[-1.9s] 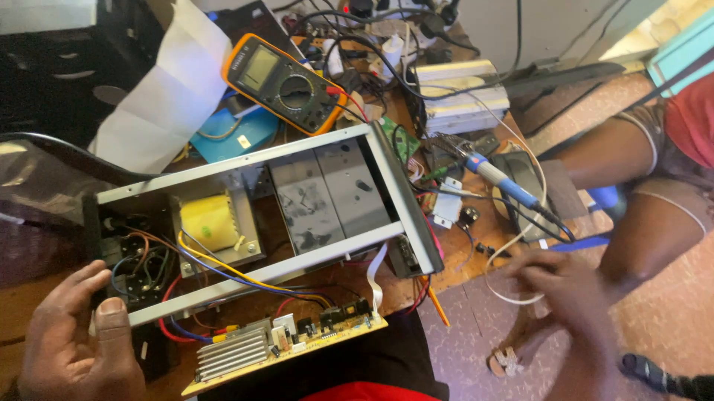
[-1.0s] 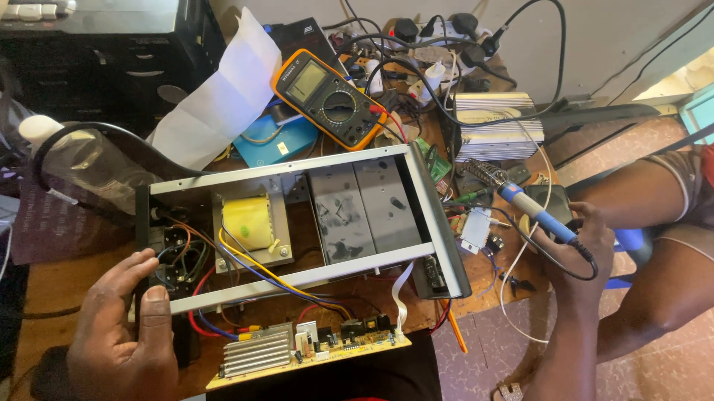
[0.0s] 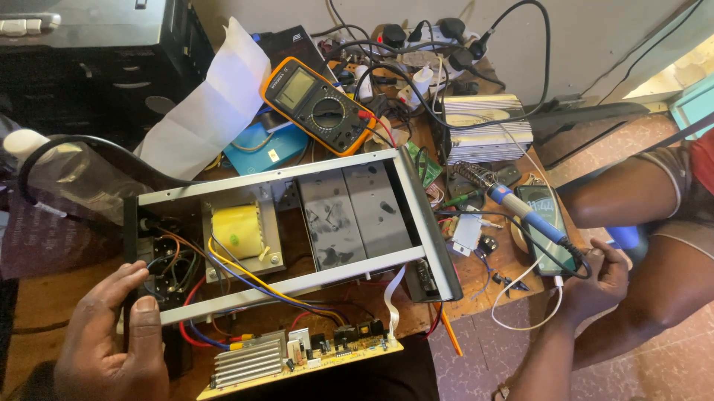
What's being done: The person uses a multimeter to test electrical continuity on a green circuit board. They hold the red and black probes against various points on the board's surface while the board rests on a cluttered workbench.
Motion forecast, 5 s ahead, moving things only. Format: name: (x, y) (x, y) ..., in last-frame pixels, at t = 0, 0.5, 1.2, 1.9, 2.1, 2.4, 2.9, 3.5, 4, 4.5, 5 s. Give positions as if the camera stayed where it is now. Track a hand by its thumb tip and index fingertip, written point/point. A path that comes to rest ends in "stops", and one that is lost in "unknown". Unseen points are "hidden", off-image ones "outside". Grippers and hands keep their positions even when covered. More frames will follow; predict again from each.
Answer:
red multimeter probe: hidden hidden hidden (502, 360) (431, 384) (407, 391) (297, 386) (147, 280) (171, 286) (183, 291) (188, 292)
black multimeter probe: hidden hidden hidden hidden hidden hidden hidden (452, 231) (439, 241) (428, 251) (424, 249)
left hand: (140, 300)/(144, 272) (137, 308)/(141, 281) (139, 306)/(144, 280) (378, 370)/(384, 352) unknown
right hand: (595, 254)/(595, 244) (589, 211)/(573, 283) (415, 187)/(408, 167) (502, 337)/(487, 271) (440, 330)/(434, 292) (425, 336)/(433, 335) unknown

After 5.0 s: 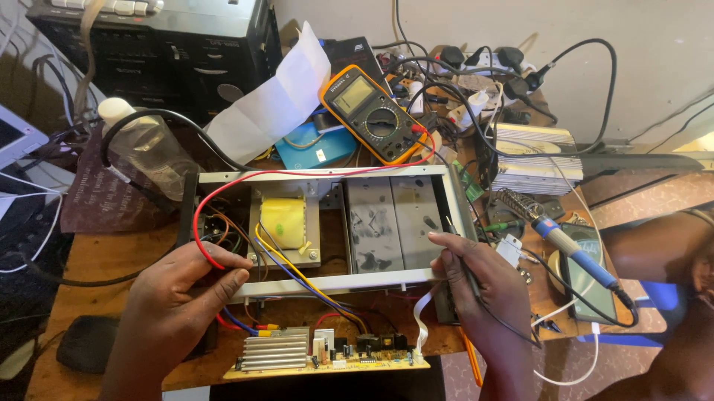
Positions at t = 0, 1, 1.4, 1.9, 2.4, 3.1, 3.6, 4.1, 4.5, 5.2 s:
black multimeter probe: (465, 265) (463, 268) (466, 268) (481, 273) (474, 302) (498, 313) (501, 302) (473, 241) (445, 227) (462, 246)
right hand: (446, 255)/(430, 239) (447, 259)/(430, 242) (448, 259)/(432, 241) (460, 261)/(455, 263) (460, 282)/(448, 267) (475, 294)/(467, 292) (471, 273)/(465, 270) (452, 241)/(450, 199) (428, 236)/(418, 201) (440, 237)/(427, 222)

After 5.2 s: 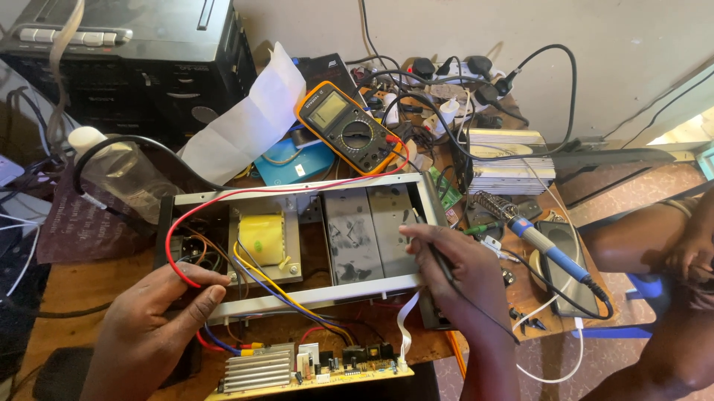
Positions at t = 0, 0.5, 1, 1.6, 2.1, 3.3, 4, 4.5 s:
black multimeter probe: (435, 252) (426, 257) (427, 258) (428, 259) (434, 246) (418, 269) (437, 266) (442, 263)
right hand: (413, 245)/(400, 230) (407, 253)/(390, 238) (407, 252)/(391, 240) (407, 253)/(391, 240) (413, 241)/(397, 226) (401, 276)/(394, 285) (411, 273)/(396, 276) (425, 262)/(422, 240)

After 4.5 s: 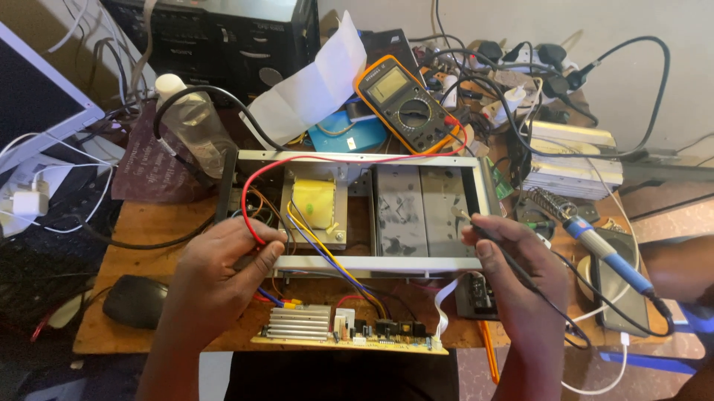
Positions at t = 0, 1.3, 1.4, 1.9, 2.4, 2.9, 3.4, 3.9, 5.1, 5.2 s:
green and yellow circuit board: (351, 333) (351, 333) (351, 333) (351, 333) (351, 333) (350, 335) (351, 317) (340, 311) (353, 304) (353, 304)
red multimeter probe: (269, 245) (414, 181) (397, 184) (399, 197) (396, 198) (293, 338) (322, 329) (430, 302) (445, 264) (444, 262)
black multimeter probe: (498, 247) (491, 213) (500, 234) (513, 243) (492, 291) (469, 358) (467, 329) (472, 326) (525, 341) (513, 333)
left hand: (279, 244)/(283, 243) (416, 192)/(393, 197) (406, 192)/(399, 194) (416, 206)/(404, 211) (404, 200)/(380, 207) (311, 340)/(315, 328) (341, 330)/(349, 309) (437, 308)/(436, 303) (455, 272)/(450, 271) (453, 271)/(449, 270)
right hand: (480, 244)/(479, 222) (476, 211)/(464, 190) (480, 231)/(474, 209) (488, 239)/(470, 234) (484, 289)/(471, 264) (446, 355)/(443, 336) (449, 307)/(437, 326) (446, 307)/(436, 314) (507, 327)/(490, 302) (497, 326)/(490, 302)

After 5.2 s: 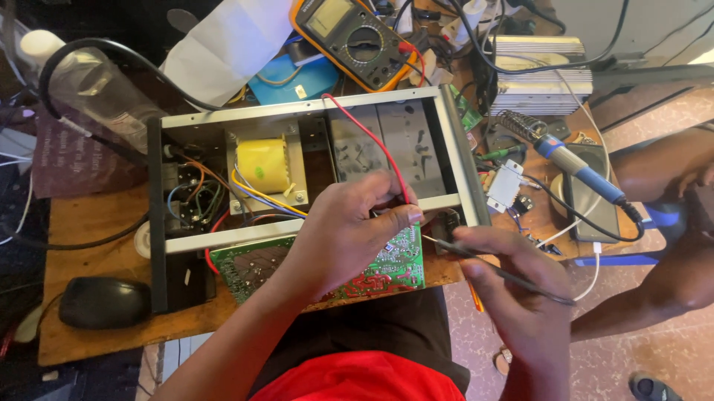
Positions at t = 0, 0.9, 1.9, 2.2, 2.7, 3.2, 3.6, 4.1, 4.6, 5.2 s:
black multimeter probe: (485, 265) (473, 261) (476, 260) (481, 256) (480, 257) (480, 256) (478, 255) (476, 252) stops
right hand: (469, 261)/(461, 238) (445, 254)/(455, 255) (447, 254)/(458, 254) (455, 253)/(466, 251) (449, 252)/(463, 249) (450, 250)/(461, 247) stops

